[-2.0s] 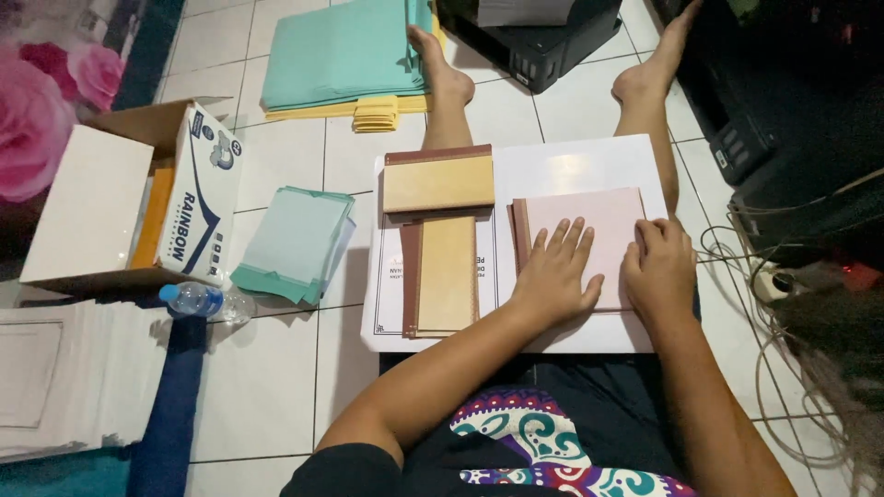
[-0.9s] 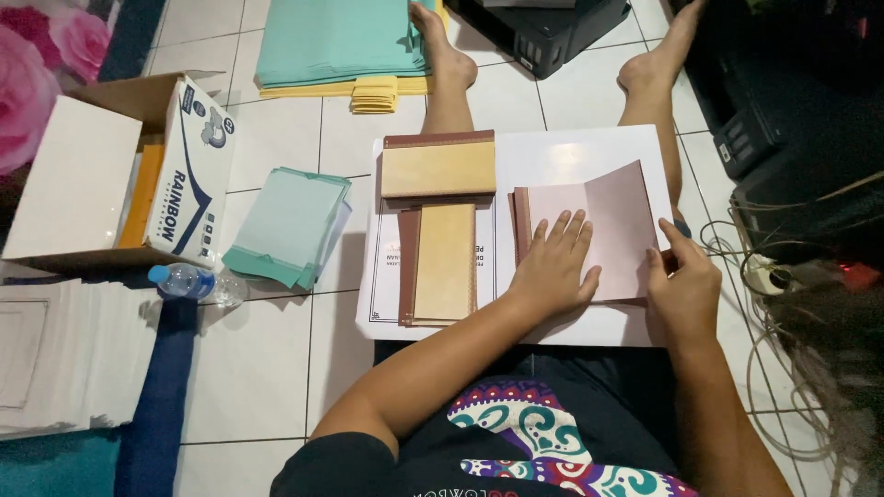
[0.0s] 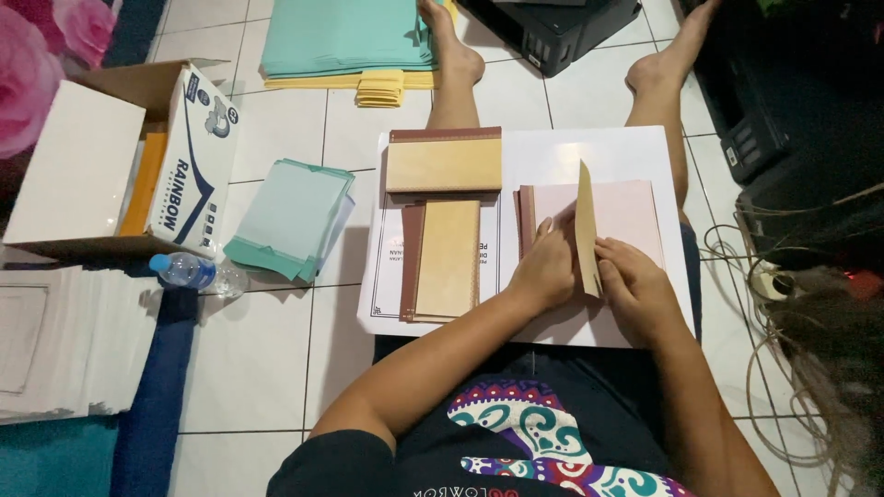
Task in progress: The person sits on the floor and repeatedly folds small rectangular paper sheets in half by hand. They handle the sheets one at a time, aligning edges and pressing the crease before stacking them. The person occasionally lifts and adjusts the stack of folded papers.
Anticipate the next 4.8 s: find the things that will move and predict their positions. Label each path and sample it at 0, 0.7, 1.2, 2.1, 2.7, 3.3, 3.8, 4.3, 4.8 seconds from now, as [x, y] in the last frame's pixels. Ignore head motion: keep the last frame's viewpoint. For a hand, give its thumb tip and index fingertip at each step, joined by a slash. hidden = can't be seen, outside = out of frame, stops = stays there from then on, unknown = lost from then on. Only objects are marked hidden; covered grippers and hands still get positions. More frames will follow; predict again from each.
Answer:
pink and tan paper sheet with brown edge: [580, 237] [563, 239] [562, 237] [560, 238] stops
left hand: [592, 254]/[597, 215] [578, 247]/[578, 211] [577, 246]/[575, 207] [574, 248]/[575, 207] [574, 245]/[573, 206] [573, 248]/[572, 207] [586, 247]/[598, 206] [588, 226]/[598, 190] [585, 224]/[597, 189]
right hand: [602, 264]/[591, 250] [598, 240]/[582, 218] [585, 229]/[578, 196] [583, 253]/[583, 214] [579, 238]/[582, 202] [584, 243]/[582, 207] [600, 226]/[609, 195] [600, 265]/[598, 231] [605, 269]/[603, 234]

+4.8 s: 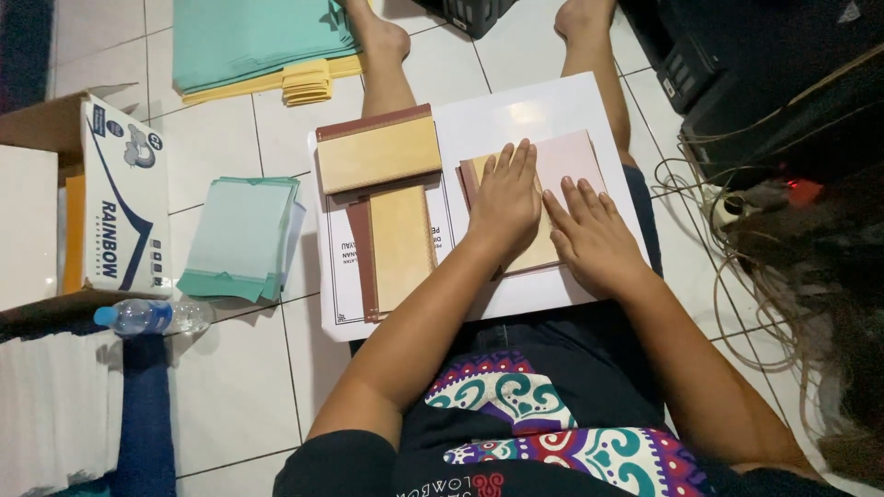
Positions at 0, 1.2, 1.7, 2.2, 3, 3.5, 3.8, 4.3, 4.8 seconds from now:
pink and tan paper sheet with brown edge: [510, 213] [491, 199] [400, 247] stops
pink and tan paper sheet with brown edge: [570, 182] [570, 182] [570, 182] [570, 182] [570, 182] [570, 182] [570, 182] [570, 182] [501, 203]
left hand: [527, 188]/[533, 149] [514, 237]/[530, 212] [455, 301]/[443, 258] [557, 224]/[554, 189] [559, 229]/[544, 183] [559, 229]/[543, 183] [557, 231]/[544, 188] [557, 228]/[544, 179] [558, 227]/[543, 181]
right hand: [554, 229]/[548, 194] [569, 203]/[582, 169] [573, 203]/[583, 171] [569, 207]/[582, 172] [570, 208]/[586, 171] [586, 216]/[609, 185] [535, 172]/[540, 169] [567, 171]/[569, 155] [602, 209]/[611, 181]

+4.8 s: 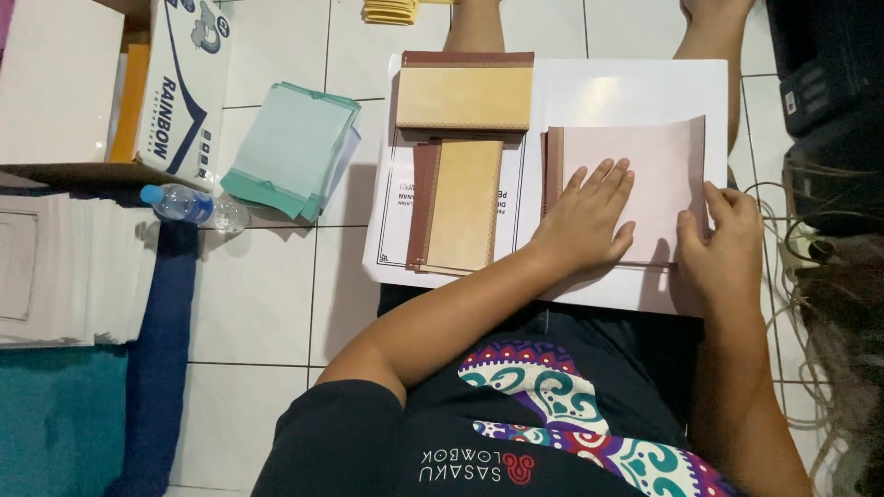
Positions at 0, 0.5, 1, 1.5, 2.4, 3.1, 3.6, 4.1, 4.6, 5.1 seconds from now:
pink and tan paper sheet with brown edge: [628, 193] [615, 194] [584, 190] [588, 196] [588, 196] [582, 202] [558, 231] [469, 213] stops
left hand: [630, 225]/[627, 171] [601, 197]/[609, 173] [606, 208]/[606, 162] [604, 209]/[605, 163] [596, 172]/[631, 138] [600, 186]/[636, 149] [552, 270]/[590, 241] [477, 276]/[505, 232] [623, 218]/[634, 169] [630, 224]/[624, 167]
right hand: [688, 218]/[706, 189] [620, 238]/[620, 203] [623, 218]/[610, 181] [629, 215]/[613, 161] [593, 238]/[616, 195] [633, 225]/[629, 180] [639, 228]/[633, 179] [638, 226]/[640, 179] [628, 223]/[630, 180] [661, 224]/[698, 196]

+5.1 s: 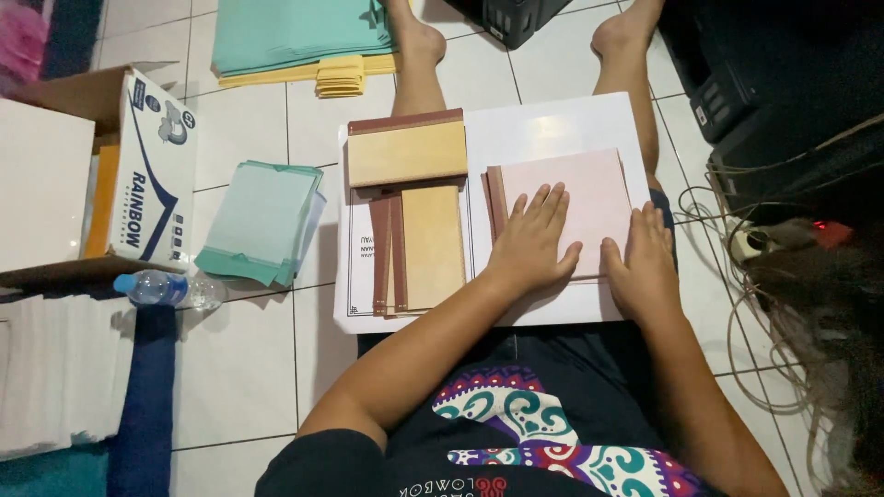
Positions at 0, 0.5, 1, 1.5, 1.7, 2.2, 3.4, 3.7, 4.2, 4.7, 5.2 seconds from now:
pink and tan paper sheet with brown edge: [565, 217] [555, 217] [540, 220] [529, 223] [525, 224] [528, 223] [526, 229] [522, 249] [447, 245] [423, 246] hidden
thin stack of folded tan papers: [417, 253] [417, 253] [417, 253] [417, 253] [417, 253] [417, 253] [417, 253] [417, 253] [417, 253] [411, 253] [390, 266]
left hand: [578, 246]/[564, 196] [574, 215]/[572, 206] [531, 206]/[519, 165] [543, 229]/[543, 184] [539, 224]/[536, 181] [545, 222]/[540, 178] [574, 248]/[578, 202] [556, 319]/[571, 265] [467, 320]/[488, 311] [399, 268]/[368, 248] [378, 278]/[350, 265]
right hand: [607, 242]/[636, 213] [571, 272]/[571, 227] [562, 273]/[559, 243] [558, 218]/[547, 179] [558, 237]/[545, 196] [560, 209]/[552, 171] [581, 246]/[585, 188] [585, 247]/[587, 187] [501, 245]/[486, 226] [444, 257]/[463, 226] [421, 260]/[437, 235]

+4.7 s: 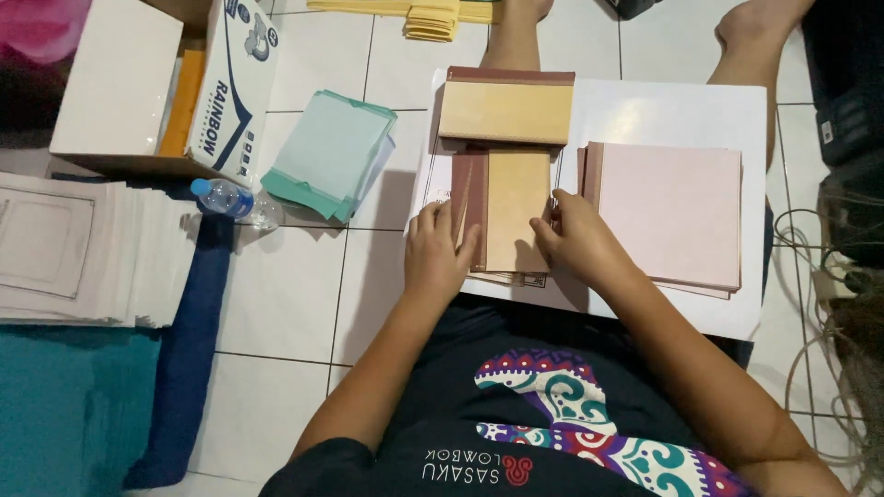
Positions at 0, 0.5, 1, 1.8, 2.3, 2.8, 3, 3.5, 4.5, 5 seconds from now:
thin stack of folded tan papers: [499, 215] [474, 225] [427, 227] [516, 217] [506, 224] [538, 234] [527, 226] [529, 222] [530, 172] [514, 207]
left hand: [479, 229]/[450, 203] [455, 235]/[426, 216] [410, 228]/[373, 197] [501, 234]/[491, 194] [483, 224]/[483, 210] [502, 234]/[512, 192] [482, 233]/[494, 192] [489, 230]/[494, 199] [426, 198]/[435, 194] [494, 233]/[492, 207]
right hand: [529, 226]/[552, 198] [507, 225]/[523, 202] [476, 232]/[467, 212] [530, 235]/[523, 182] [551, 240]/[529, 227] [550, 230]/[534, 226] [535, 221]/[522, 218] [526, 219]/[506, 217] [540, 233]/[539, 180] [544, 240]/[534, 226]

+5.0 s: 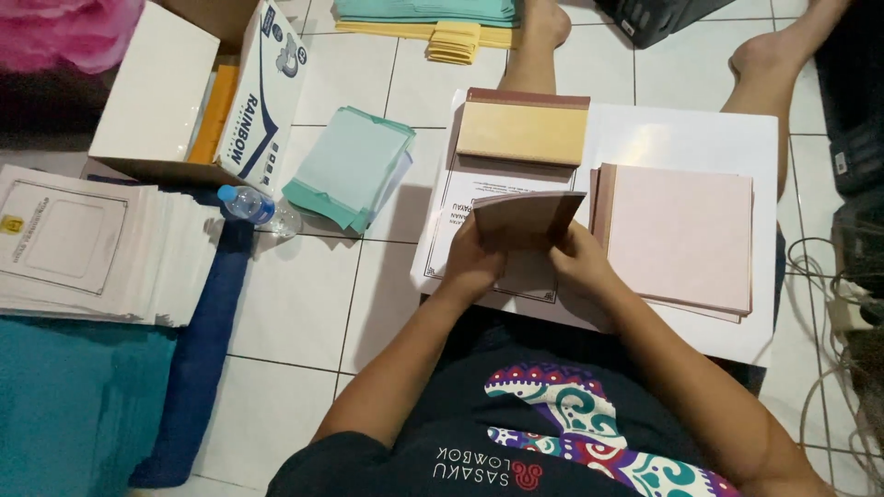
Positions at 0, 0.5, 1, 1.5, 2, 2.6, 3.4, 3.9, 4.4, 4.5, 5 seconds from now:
thin stack of folded tan papers: [528, 221] [490, 181] [532, 109] [525, 122] hidden hidden hidden hidden hidden hidden hidden
thick stack of folded tan papers: [524, 128] [524, 128] [524, 128] [520, 130] [518, 130] [481, 132] [510, 154] [511, 158] [514, 154] [518, 133] [524, 123]
left hand: [507, 246]/[506, 221] [479, 201]/[468, 185] [450, 131]/[451, 117] [487, 162]/[479, 137] [481, 148]/[466, 140] [441, 146]/[415, 134] [478, 179]/[459, 132] [472, 188]/[462, 131] [462, 182]/[461, 141] [478, 134]/[461, 115] [519, 125]/[513, 87]
right hand: [556, 256]/[546, 241] [529, 234]/[524, 218] [581, 132]/[580, 124] [573, 145]/[594, 123] [564, 122]/[584, 128] [528, 129]/[551, 119] [565, 187]/[573, 119] [560, 187]/[566, 123] [574, 177]/[562, 145] [566, 145]/[570, 127] [561, 125]/[565, 137]

